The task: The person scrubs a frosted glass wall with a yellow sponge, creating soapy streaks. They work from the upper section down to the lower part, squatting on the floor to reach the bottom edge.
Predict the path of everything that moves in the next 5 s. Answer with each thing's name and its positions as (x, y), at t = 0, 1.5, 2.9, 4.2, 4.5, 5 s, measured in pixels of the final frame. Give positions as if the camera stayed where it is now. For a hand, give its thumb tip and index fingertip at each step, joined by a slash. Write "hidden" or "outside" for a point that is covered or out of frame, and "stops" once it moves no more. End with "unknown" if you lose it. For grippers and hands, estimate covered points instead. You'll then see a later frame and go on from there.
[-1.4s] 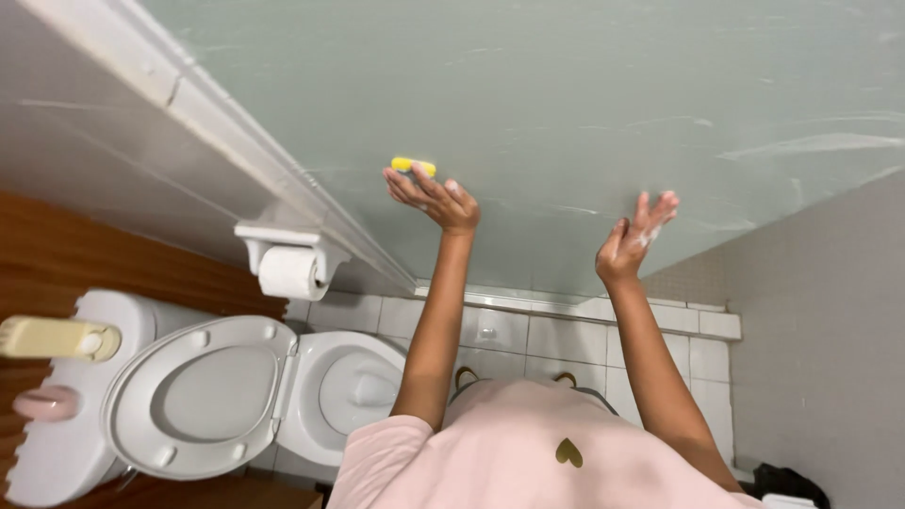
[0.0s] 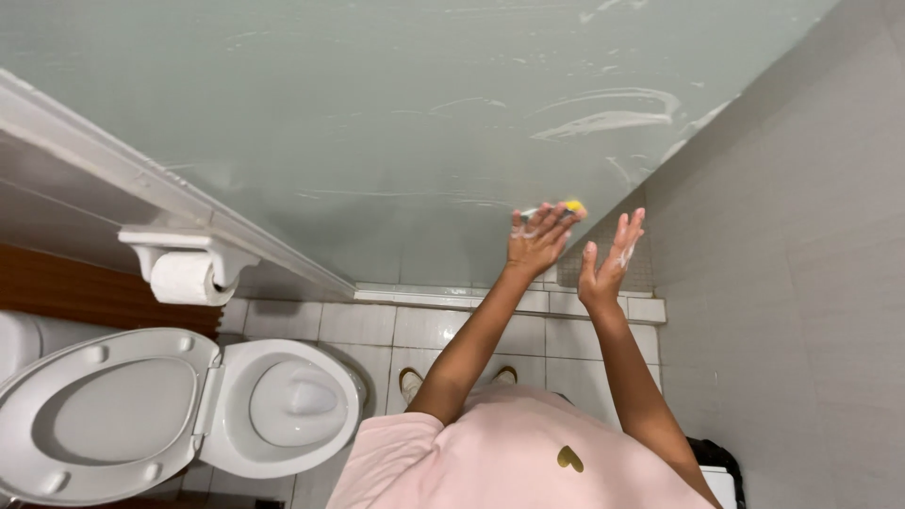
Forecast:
yellow sponge with green scouring pad: (570, 209) (248, 148) (574, 188) (381, 145) (284, 141) (171, 128)
left hand: (568, 230)/(581, 213) (289, 164)/(246, 145) (576, 204)/(585, 186) (393, 148)/(391, 126) (288, 143)/(278, 116) (169, 147)/(150, 132)
right hand: (589, 241)/(624, 213) (425, 180)/(471, 150) (580, 219)/(611, 190) (506, 186)/(549, 156) (465, 170)/(506, 140) (448, 164)/(485, 136)

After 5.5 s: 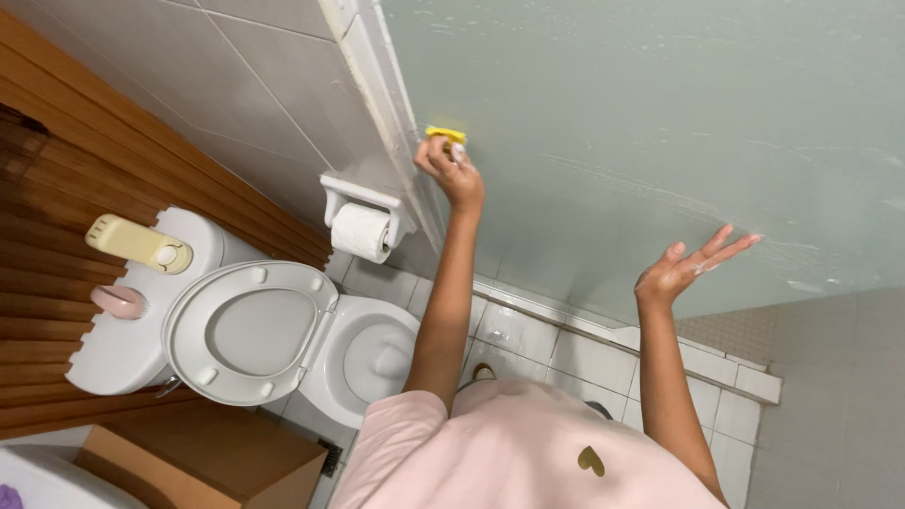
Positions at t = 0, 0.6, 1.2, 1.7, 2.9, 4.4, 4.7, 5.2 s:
yellow sponge with green scouring pad: (445, 137) (675, 226) (767, 265) (677, 204) (425, 157) (795, 306) (782, 306) (702, 268)
left hand: (452, 149)/(445, 138) (679, 240)/(670, 230) (768, 278)/(765, 268) (674, 219)/(673, 208) (437, 167)/(425, 157) (792, 315)/(799, 316) (780, 316)/(792, 316) (688, 276)/(704, 273)
right hand: (685, 244)/(733, 226) (742, 297)/(791, 272) (802, 321)/(851, 298) (728, 269)/(787, 251) (633, 244)/(678, 224) (796, 341)/(831, 320) (839, 314)/(861, 290) (830, 286)/(863, 260)

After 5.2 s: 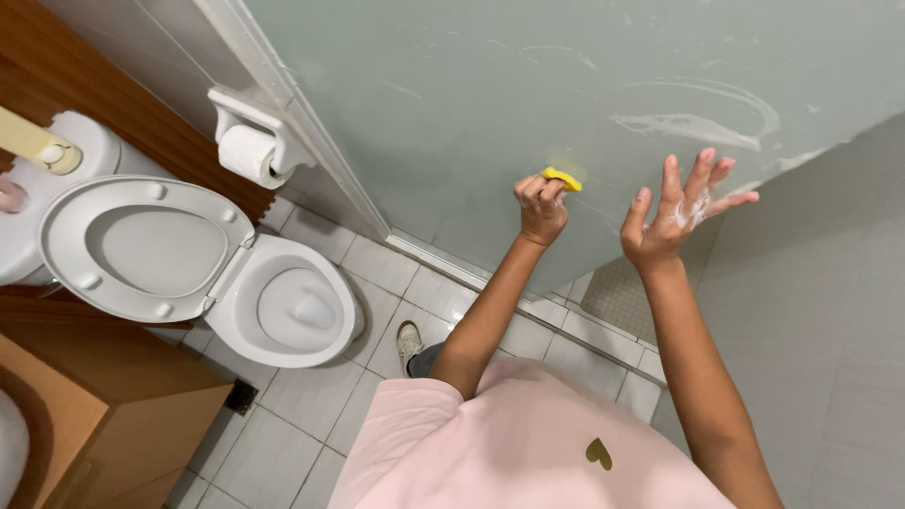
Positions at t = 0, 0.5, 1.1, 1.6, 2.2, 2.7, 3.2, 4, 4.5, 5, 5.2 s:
yellow sponge with green scouring pad: (561, 180) (440, 95) (304, 27) (307, 58) (429, 106) (605, 196) (515, 160) (377, 105) (294, 59) (330, 63) (332, 76)
left hand: (551, 190)/(560, 183) (438, 119)/(439, 100) (318, 53)/(306, 31) (318, 73)/(307, 56) (444, 118)/(433, 108) (605, 210)/(600, 202) (634, 240)/(637, 235) (399, 126)/(373, 104) (312, 61)/(286, 55) (330, 65)/(310, 59) (330, 69)/(318, 61)
right hand: (650, 188)/(672, 155) (555, 106)/(569, 65) (502, 69)/(515, 33) (507, 86)/(514, 44) (551, 141)/(552, 109) (639, 184)/(641, 155) (641, 192)/(638, 164) (627, 128)/(654, 102) (498, 55)/(539, 19) (377, 102)/(353, 76) (351, 102)/(329, 71)

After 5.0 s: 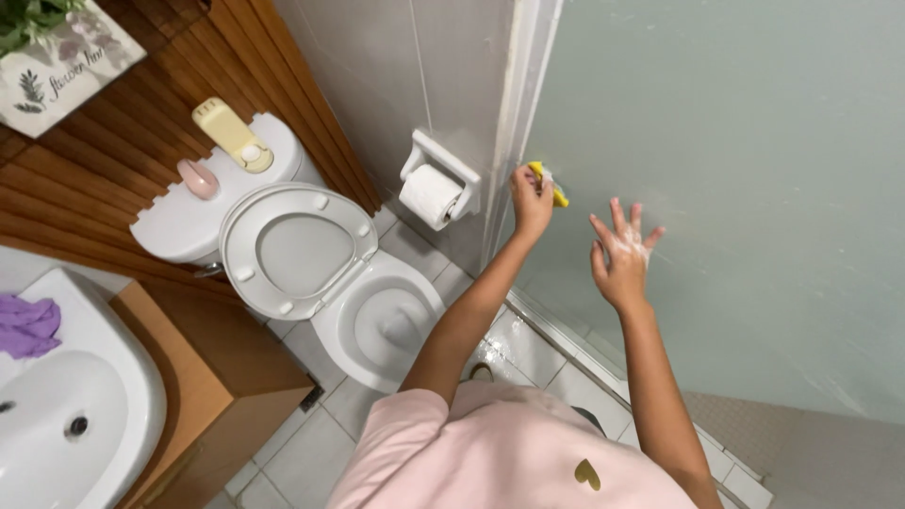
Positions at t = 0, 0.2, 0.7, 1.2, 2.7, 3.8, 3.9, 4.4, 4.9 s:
yellow sponge with green scouring pad: (549, 184) (541, 191) (545, 220) (567, 244) (651, 271) outside outside (812, 285) (610, 193)
left hand: (547, 184)/(532, 175) (543, 186)/(534, 175) (540, 208)/(540, 191) (566, 224)/(585, 210) (638, 271)/(639, 244) outside (903, 438)/outside (813, 290)/(817, 245) (603, 184)/(574, 154)
right hand: (597, 245)/(590, 220) (581, 244)/(579, 216) (548, 237)/(555, 229) (557, 263)/(551, 251) (655, 277)/(671, 249) outside outside (846, 396)/outside (793, 324)/(866, 323)

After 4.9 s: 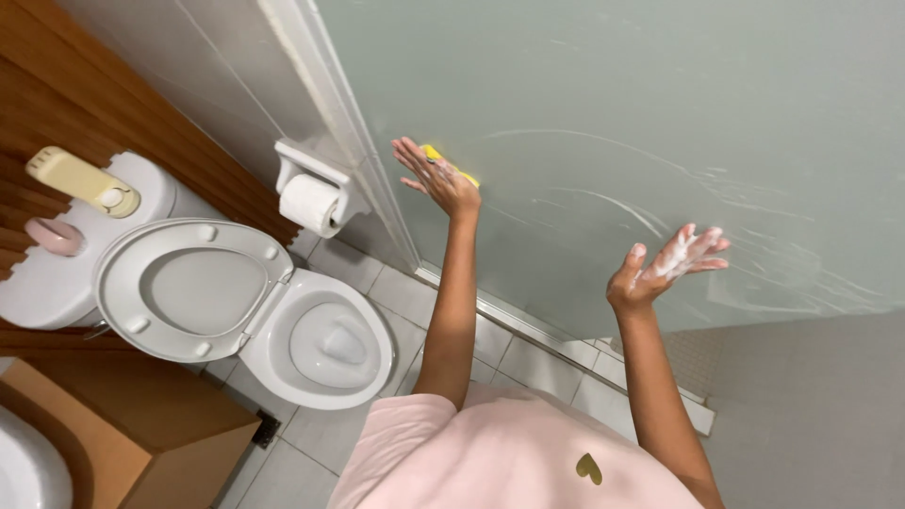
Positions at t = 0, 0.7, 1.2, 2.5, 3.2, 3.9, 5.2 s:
yellow sponge with green scouring pad: (450, 167) (431, 112) (421, 130) (591, 269) (657, 278) (667, 272) (659, 276)
left hand: (437, 161)/(403, 139) (439, 120)/(412, 87) (427, 131)/(397, 109) (571, 258)/(573, 243) (642, 266)/(622, 260) (652, 267)/(638, 263) (638, 273)/(628, 263)
right hand: (640, 242)/(693, 223) (604, 201)/(651, 192) (597, 210)/(639, 195) (630, 300)/(622, 284) (665, 296)/(688, 285) (689, 279)/(696, 288) (660, 285)/(651, 284)

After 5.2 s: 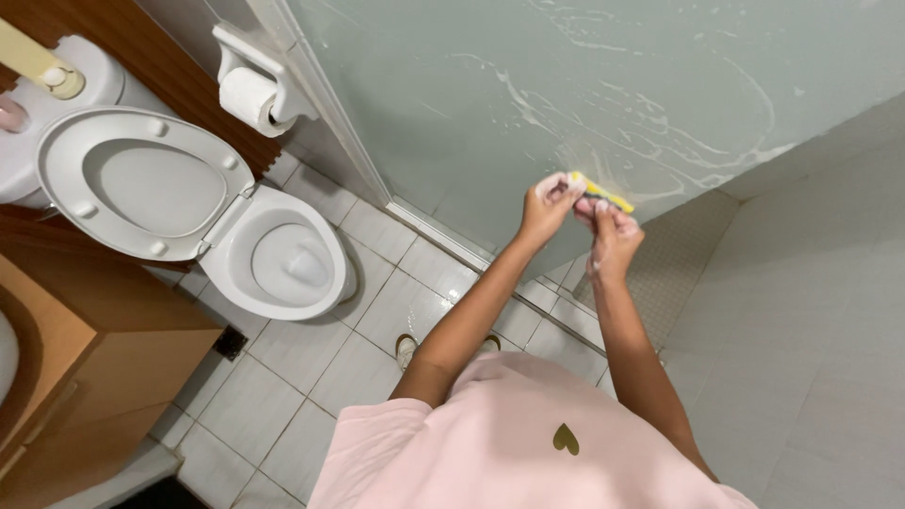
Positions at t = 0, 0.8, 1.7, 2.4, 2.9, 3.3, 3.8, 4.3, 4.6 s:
yellow sponge with green scouring pad: (601, 195) (591, 180) (545, 184) (531, 149) (537, 154) (601, 150) (640, 240) (574, 250) (568, 243)
left hand: (582, 192)/(575, 182) (560, 171)/(561, 165) (518, 173)/(521, 172) (501, 137)/(504, 140) (484, 128)/(492, 121) (454, 104)/(442, 63) (510, 170)/(498, 134) (530, 209)/(529, 186) (529, 216)/(530, 197)
right hand: (598, 203)/(591, 202) (588, 186)/(580, 187) (540, 188)/(537, 190) (524, 157)/(521, 154) (523, 170)/(501, 144) (569, 156)/(560, 123) (603, 233)/(621, 220) (550, 248)/(554, 236) (551, 243)/(553, 232)

